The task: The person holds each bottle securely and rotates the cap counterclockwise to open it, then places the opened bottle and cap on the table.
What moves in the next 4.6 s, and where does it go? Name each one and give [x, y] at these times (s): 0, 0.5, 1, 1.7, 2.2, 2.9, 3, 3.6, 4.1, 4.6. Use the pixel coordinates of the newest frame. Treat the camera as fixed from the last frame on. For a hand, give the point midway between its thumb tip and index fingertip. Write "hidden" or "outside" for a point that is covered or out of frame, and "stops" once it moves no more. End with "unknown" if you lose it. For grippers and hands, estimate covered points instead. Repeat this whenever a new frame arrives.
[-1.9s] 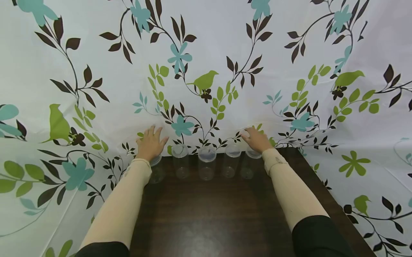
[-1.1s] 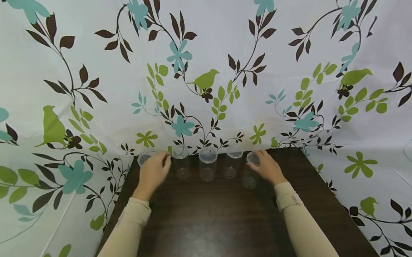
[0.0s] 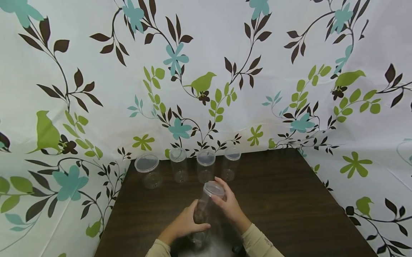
round translucent cap: [214, 189] [212, 192] [213, 195] [209, 195] [208, 195] [210, 193] [210, 194] [209, 190] [207, 190] [205, 189]
right hand: [212, 190] [207, 191] [206, 195] [204, 195] [203, 195] [205, 191] [204, 192] [206, 188] stops

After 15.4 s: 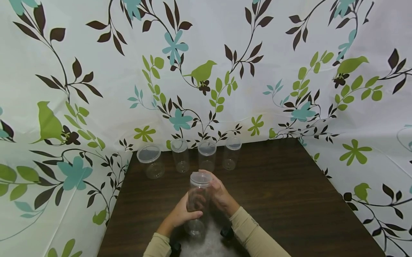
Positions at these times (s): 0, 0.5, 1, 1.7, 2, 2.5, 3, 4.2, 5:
round translucent cap: [201, 178] [199, 177] [194, 176] [199, 178] [198, 177] [194, 174] [200, 176] [195, 176] [201, 176]

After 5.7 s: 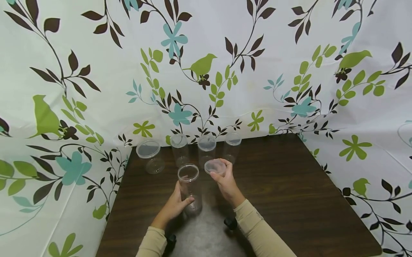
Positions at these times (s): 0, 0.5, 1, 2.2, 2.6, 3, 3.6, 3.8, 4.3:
clear plastic bottle: [191, 190] [170, 181] [149, 178] [146, 177] stops
round translucent cap: [215, 167] [217, 169] [218, 169] [254, 151] [247, 154] stops
left hand: [187, 190] [167, 184] [145, 182] [139, 185] stops
right hand: [213, 168] [215, 167] [216, 168] [252, 151] [248, 156] stops

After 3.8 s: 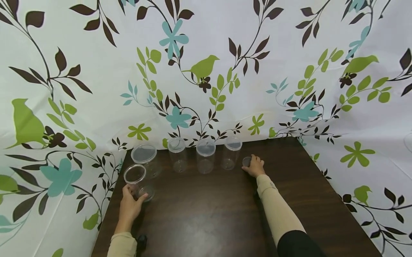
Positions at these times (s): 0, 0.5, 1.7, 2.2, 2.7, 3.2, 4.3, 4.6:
clear plastic bottle with cap: [231, 155] [231, 155] [231, 160] [219, 181] [198, 210] [198, 213] [196, 203] [196, 202]
left hand: [133, 191] [132, 194] [132, 198] [145, 221] [182, 200] [188, 199] [188, 192] [187, 192]
right hand: [248, 161] [248, 162] [230, 161] [218, 176] [194, 208] [191, 212] [192, 207] [192, 206]

